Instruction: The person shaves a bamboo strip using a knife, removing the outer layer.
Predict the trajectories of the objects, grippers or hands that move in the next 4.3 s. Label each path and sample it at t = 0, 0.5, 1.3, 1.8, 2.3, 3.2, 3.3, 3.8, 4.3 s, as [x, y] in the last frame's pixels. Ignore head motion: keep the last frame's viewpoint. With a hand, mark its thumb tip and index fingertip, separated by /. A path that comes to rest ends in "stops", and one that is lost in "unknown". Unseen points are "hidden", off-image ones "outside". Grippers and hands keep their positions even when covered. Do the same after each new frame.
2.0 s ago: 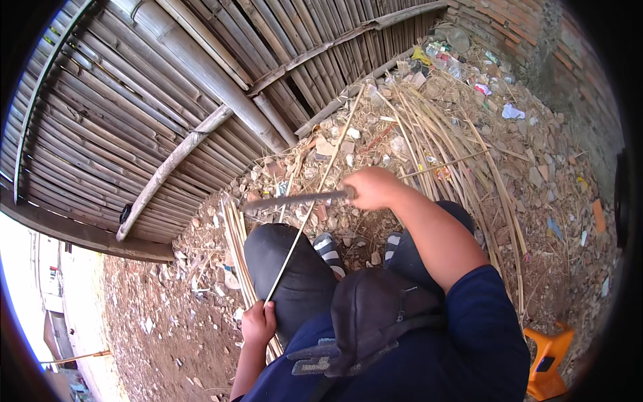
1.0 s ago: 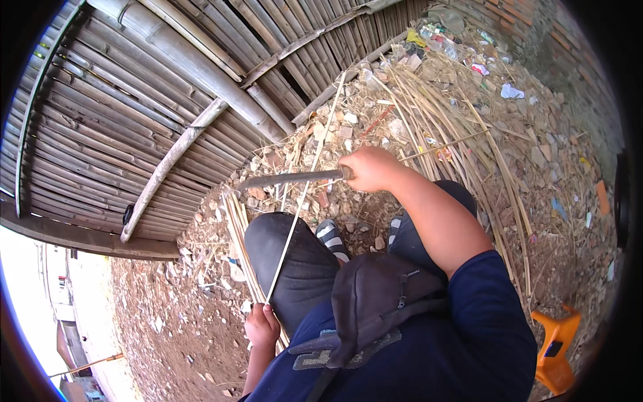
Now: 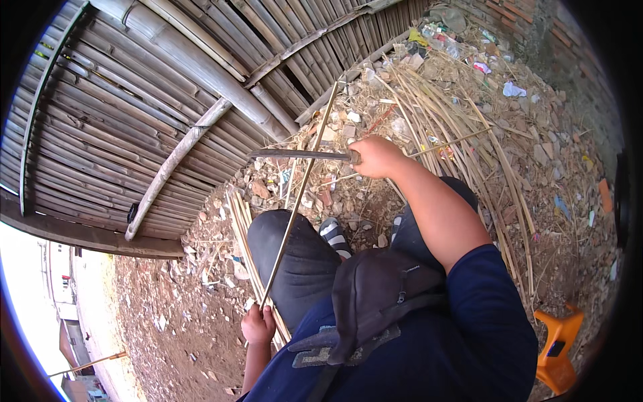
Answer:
long dark-bladed knife: [312, 155] [311, 188] [307, 174] [311, 162] [316, 144] [310, 161] [311, 157] [327, 125] [322, 135]
thin pale bamboo strip: [299, 198] [305, 205] [302, 195] [312, 200] [300, 191] [301, 190] [301, 190] [308, 194] [306, 193]
left hand: [267, 306]/[261, 314] [265, 294]/[257, 303] [264, 291]/[265, 305] [267, 292]/[270, 311] [266, 290]/[271, 309] [274, 289]/[267, 298] stops
right hand: [359, 167]/[355, 159] [360, 183]/[351, 175] [349, 185]/[348, 175] [353, 175]/[352, 164] [356, 167]/[354, 156] [355, 173]/[352, 165] [354, 170]/[350, 163] [359, 153]/[360, 144] [356, 160]/[357, 147]

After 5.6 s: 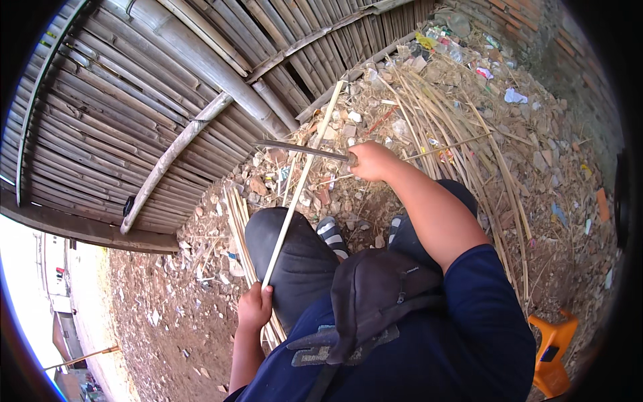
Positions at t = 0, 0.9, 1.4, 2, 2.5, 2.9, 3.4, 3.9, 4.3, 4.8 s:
long dark-bladed knife: [314, 152] [314, 152] [303, 177] [300, 198] [302, 166] [312, 153] [296, 202] [305, 142] [299, 172] [302, 181]
thin pale bamboo strip: [299, 188] [301, 188] [300, 188] [300, 181] [296, 179] [301, 189] [299, 183] [294, 177] stops
right hand: [352, 171]/[351, 160] [351, 171]/[351, 164] [350, 181]/[350, 177] [347, 191]/[343, 185] [347, 178]/[346, 170] [355, 168]/[354, 161] [340, 198]/[338, 189] [344, 167]/[347, 158] [341, 184]/[341, 174] [344, 186]/[343, 176]

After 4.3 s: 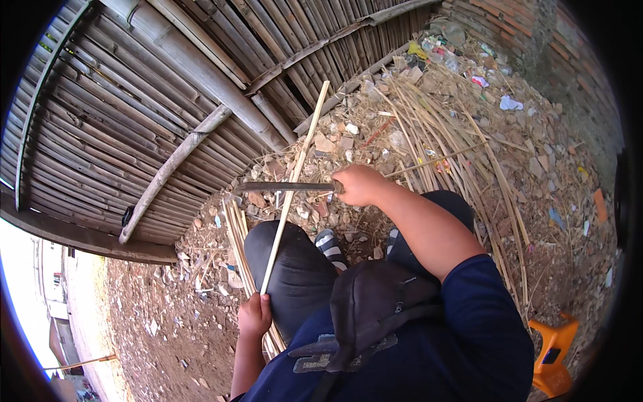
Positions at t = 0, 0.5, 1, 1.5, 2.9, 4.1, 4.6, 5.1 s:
long dark-bladed knife: [298, 186] [301, 195] [309, 153] [325, 134] [321, 140] [307, 164] stops
thin pale bamboo strip: [290, 192] [290, 191] [285, 190] [288, 191] [280, 189] [263, 185] stops
right hand: [340, 197]/[340, 187] [343, 200]/[342, 190] [347, 175]/[349, 165] [357, 163]/[360, 153] [354, 168]/[356, 156] [344, 186]/[347, 177] stops

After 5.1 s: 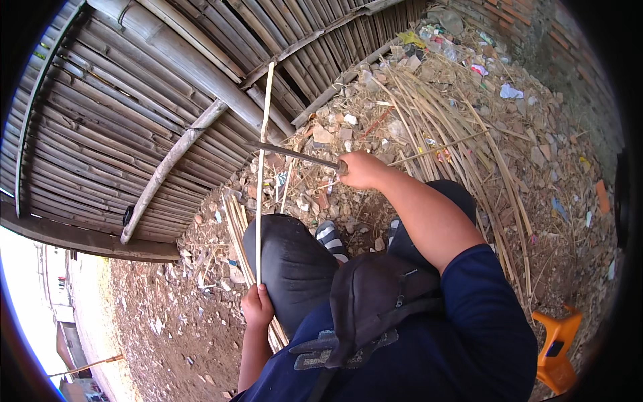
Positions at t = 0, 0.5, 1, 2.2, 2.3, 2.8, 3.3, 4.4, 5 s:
long dark-bladed knife: [304, 157] [304, 157] [308, 179] [298, 197] [302, 169] [314, 146] [305, 174] [307, 172] [324, 122]
thin pale bamboo strip: [260, 178] [261, 177] [238, 178] [305, 196] [306, 195] [301, 193] [301, 190] [310, 190] [241, 222]
left hand: [261, 284]/[262, 297] [261, 284]/[262, 297] [260, 284]/[262, 295] [267, 292]/[264, 302] [269, 291]/[266, 301] [267, 289]/[266, 299] [269, 290]/[266, 301] [274, 286]/[268, 297] [245, 313]/[246, 319]
right hand: [341, 179]/[343, 170] [340, 180]/[342, 170] [345, 186]/[344, 174] [340, 188]/[336, 179] [347, 183]/[343, 173] [349, 169]/[354, 163] [345, 186]/[349, 180] [346, 184]/[346, 171] [351, 155]/[358, 145]

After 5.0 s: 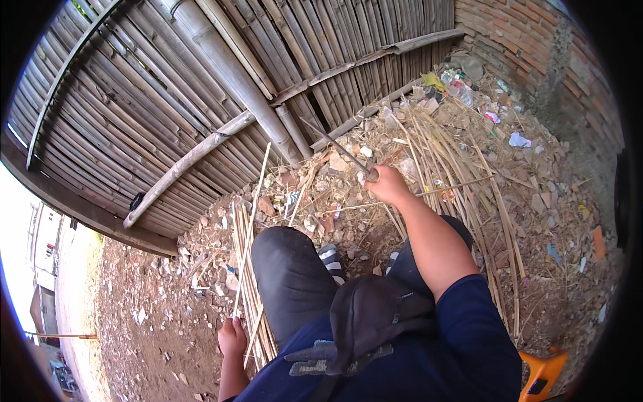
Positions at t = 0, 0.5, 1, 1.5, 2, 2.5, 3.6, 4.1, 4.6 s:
left hand: [238, 318]/[237, 325] [201, 275]/[204, 270] [138, 158]/[157, 136] [189, 131]/[182, 121] [211, 123]/[190, 110] [292, 41]/[232, 40] [571, 299]/[577, 278] unknown

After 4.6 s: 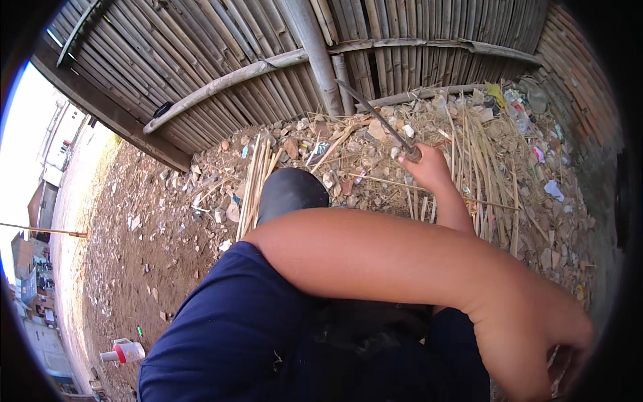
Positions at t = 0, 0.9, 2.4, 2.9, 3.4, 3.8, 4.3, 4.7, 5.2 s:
long dark-bladed knife: [385, 123] [372, 131] [376, 107] [383, 111] [463, 100] [499, 239] [462, 296] [464, 299] hidden
right hand: [401, 161]/[411, 157] [393, 167]/[402, 160] [389, 151]/[402, 148] [395, 153]/[406, 147] [442, 130]/[448, 135] [485, 259]/[497, 259] [443, 314]/[451, 313] [442, 316]/[453, 316] [430, 319]/[439, 317]

